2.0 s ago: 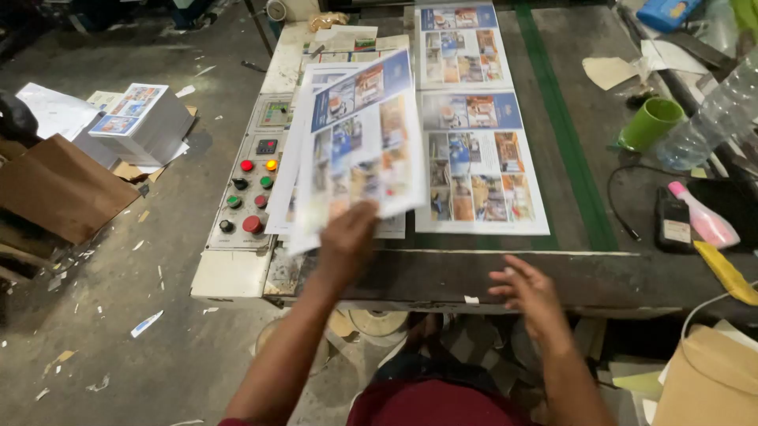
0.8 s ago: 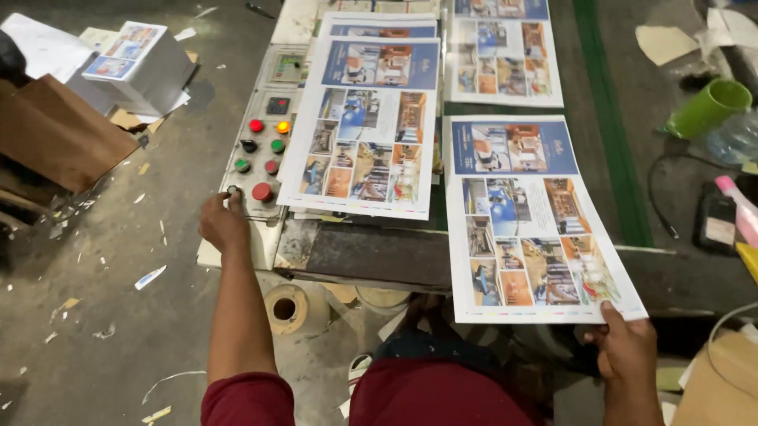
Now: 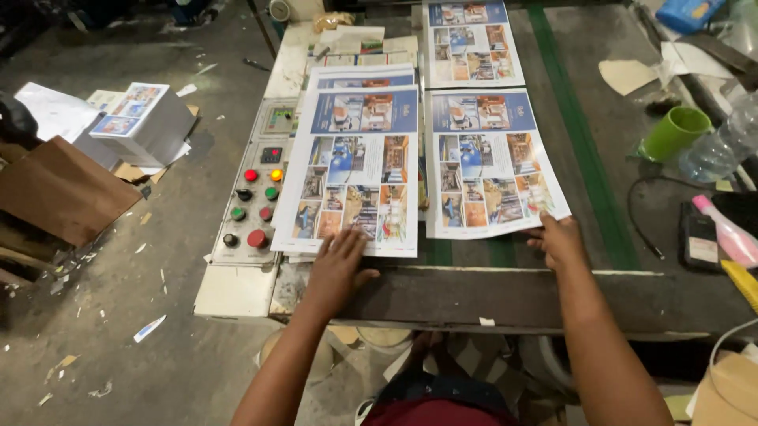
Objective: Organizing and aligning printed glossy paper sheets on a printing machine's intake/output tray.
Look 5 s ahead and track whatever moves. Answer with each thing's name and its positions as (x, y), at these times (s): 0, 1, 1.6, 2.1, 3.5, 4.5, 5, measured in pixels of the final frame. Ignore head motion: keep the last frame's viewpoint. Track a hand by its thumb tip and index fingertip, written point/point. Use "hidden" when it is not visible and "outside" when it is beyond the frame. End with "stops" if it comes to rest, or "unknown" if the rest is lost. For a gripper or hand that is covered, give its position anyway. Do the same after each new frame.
printed glossy sheet: (491, 160) outside outside outside hidden hidden hidden
printed glossy sheet: (359, 168) (464, 211) (495, 138) (486, 83) outside stops
printed glossy sheet: hidden (350, 159) (362, 94) (363, 46) (490, 76) outside outside
printed glossy sheet: hidden hidden hidden hidden (381, 20) (463, 63) (507, 82)
printed glossy sheet: hidden hidden hidden hidden hidden (344, 107) (361, 99)
left hand: (374, 271)/(363, 236) (462, 297)/(462, 277) (394, 211)/(378, 180) (372, 174)/(371, 167) (379, 174)/(380, 172) (414, 189)/(412, 181) (380, 175)/(375, 167)
right hand: (541, 214)/(539, 208) (506, 290)/(499, 281) (540, 235)/(539, 225) (520, 172)/(512, 177) (538, 205)/(536, 204) (520, 198)/(513, 197) (562, 226)/(557, 224)

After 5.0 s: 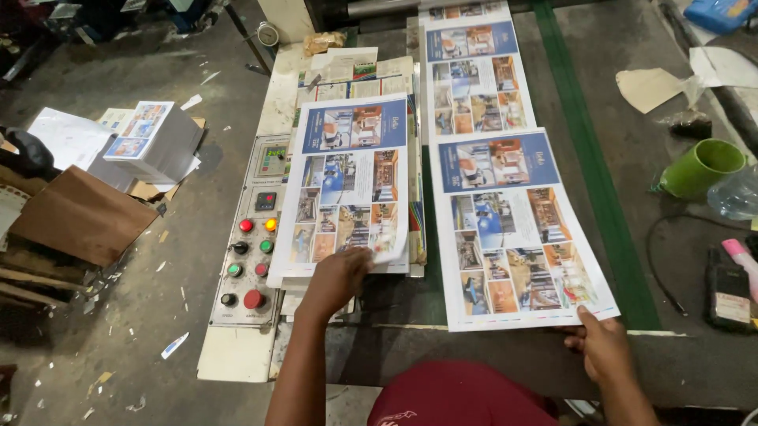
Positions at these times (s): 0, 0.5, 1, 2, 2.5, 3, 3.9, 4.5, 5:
printed glossy sheet: (515, 225) (494, 187) (461, 50) (461, 50) (461, 50) (461, 50) hidden hidden hidden
printed glossy sheet: (349, 189) (360, 204) (416, 218) (498, 214) (461, 48) stops
printed glossy sheet: hidden hidden (318, 191) (362, 195) (374, 217) (458, 230) (506, 231) (485, 202) (477, 91)
printed glossy sheet: hidden hidden hidden hidden (308, 192) (308, 192) (339, 186) (340, 181) (345, 135)
left hand: (374, 272)/(369, 261) (380, 262)/(379, 258) (467, 308)/(464, 297) (384, 260)/(384, 255) (425, 292)/(421, 287) (416, 278)/(405, 250) (387, 272)/(385, 255) (376, 256)/(371, 255) (369, 243)/(370, 234)
right hand: (582, 308)/(577, 302) (546, 264)/(539, 260) (497, 286)/(487, 283) (558, 299)/(549, 297) (512, 297)/(504, 289) (547, 293)/(544, 284) (592, 312)/(592, 303) (565, 283)/(565, 273) (541, 168)/(539, 161)

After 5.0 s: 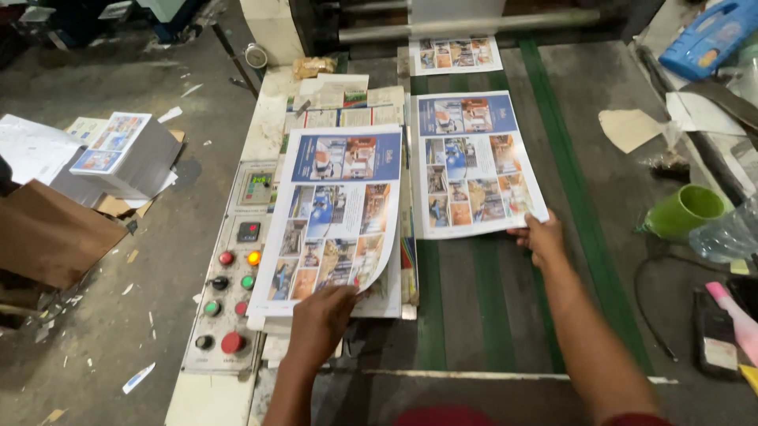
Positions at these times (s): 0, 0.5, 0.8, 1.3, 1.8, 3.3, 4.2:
printed glossy sheet: (474, 162) (459, 52) (459, 52) (459, 52) (459, 52) hidden hidden
printed glossy sheet: (335, 219) (330, 185) (382, 184) (481, 201) (468, 134) (458, 60) hidden
printed glossy sheet: hidden hidden (292, 212) (292, 212) (330, 216) (479, 175) (465, 93)
printed glossy sheet: hidden hidden hidden hidden hidden (339, 208) (396, 218)
left hand: (353, 301)/(354, 290) (336, 276)/(333, 265) (436, 298)/(433, 275) (385, 329)/(367, 276) (346, 313)/(352, 297) (346, 312)/(352, 297) (455, 309)/(453, 289)
right hand: (526, 214)/(524, 207) (505, 163)/(525, 156) (440, 288)/(433, 265) (529, 264)/(526, 258) (512, 187)/(503, 193) (524, 242)/(519, 235) (462, 304)/(449, 285)

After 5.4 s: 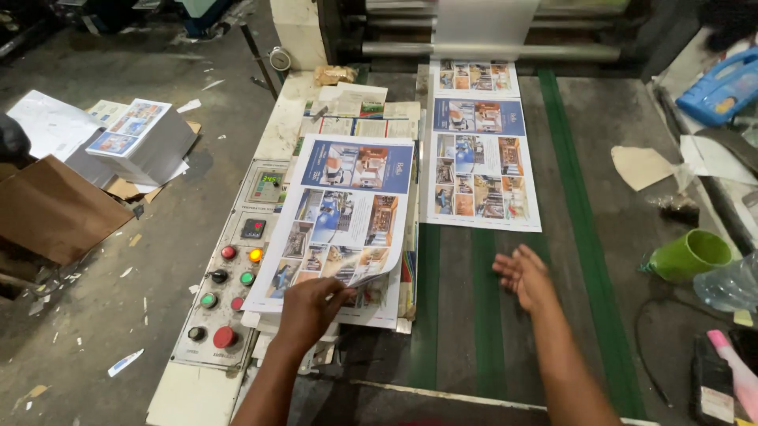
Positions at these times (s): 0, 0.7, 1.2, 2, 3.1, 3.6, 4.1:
printed glossy sheet: (341, 222) (416, 260) (497, 222) (483, 134) (483, 134) (483, 134) hidden
printed glossy sheet: hidden (323, 246) (357, 228) (350, 216) (486, 205) (480, 160) (480, 160)
printed glossy sheet: hidden hidden hidden hidden (348, 245) (367, 255) (484, 257)
left hand: (352, 293)/(343, 293) (453, 340)/(451, 316) (367, 326)/(361, 301) (357, 293)/(359, 276) (358, 327)/(361, 316) (398, 328)/(400, 314) (392, 327)/(372, 292)
right hand: (519, 253)/(521, 245) (471, 311)/(460, 303) (543, 299)/(539, 290) (471, 287)/(466, 274) (510, 270)/(509, 262) (459, 311)/(455, 295) (547, 342)/(543, 331)

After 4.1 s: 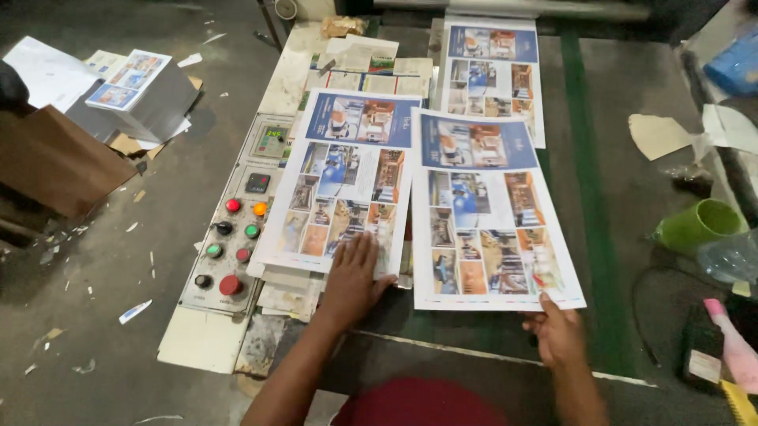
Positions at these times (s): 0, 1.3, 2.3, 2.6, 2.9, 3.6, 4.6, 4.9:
printed glossy sheet: (488, 207) (496, 36) (496, 36) (496, 36) (496, 36) hidden hidden hidden
printed glossy sheet: (343, 180) (404, 212) (498, 176) (507, 52) stops
printed glossy sheet: hidden (307, 182) (345, 177) (364, 205) (407, 220) (507, 234) (500, 130) (500, 130)
printed glossy sheet: hidden hidden hidden (298, 182) (298, 182) (349, 176) (393, 223) (449, 227)
left hand: (392, 276)/(374, 242) (453, 321)/(452, 301) (359, 255)/(361, 250) (414, 290)/(412, 285) (448, 315)/(444, 299) (368, 259)/(368, 253) (459, 321)/(459, 304) (408, 293)/(401, 267)
right hand: (544, 297)/(541, 287) (463, 295)/(454, 287) (534, 263)/(527, 261) (479, 297)/(471, 286) (487, 292)/(477, 282) (573, 330)/(571, 318) (466, 311)/(452, 305) (528, 293)/(521, 284)

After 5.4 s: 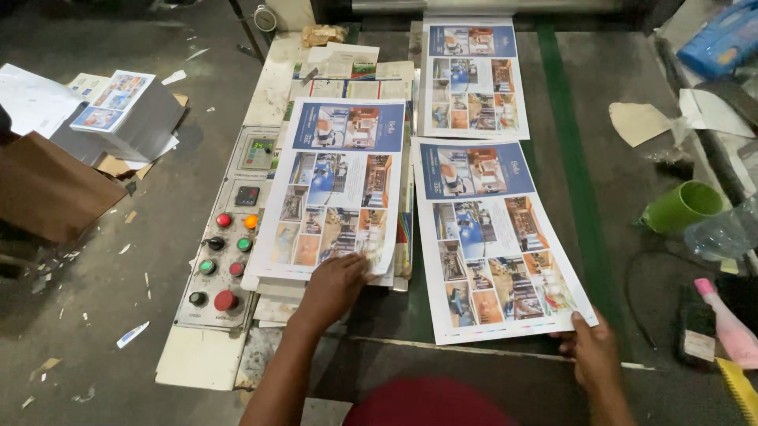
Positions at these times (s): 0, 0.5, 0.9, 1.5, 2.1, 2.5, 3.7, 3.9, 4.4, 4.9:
printed glossy sheet: (495, 237) (479, 196) (479, 168) (474, 83) (471, 23) (471, 23) hidden hidden hidden hidden
printed glossy sheet: (335, 189) (340, 183) (344, 150) (354, 73) (377, 21) (468, 145) (473, 33) stops
printed glossy sheet: hidden hidden hidden hidden (287, 161) (287, 161) (382, 196) (438, 191) (486, 166) (478, 101)
printed glossy sheet: hidden hidden hidden hidden hidden hidden (304, 167) (304, 167) (340, 165) (333, 149)
left hand: (369, 279)/(364, 265) (369, 266)/(360, 269) (369, 274)/(366, 272) (366, 260)/(366, 255) (405, 228)/(405, 214) (409, 270)/(405, 246) (445, 284)/(445, 268) (414, 284)/(416, 270) (370, 274)/(367, 253) (360, 267)/(361, 256)
right hand: (576, 315)/(574, 306) (539, 279)/(537, 271) (537, 251)/(534, 242) (520, 143)/(518, 137) (451, 225)/(440, 216) (528, 235)/(521, 228) (455, 263)/(441, 261) (506, 262)/(496, 258) (538, 234)/(532, 228) (522, 176)/(524, 171)

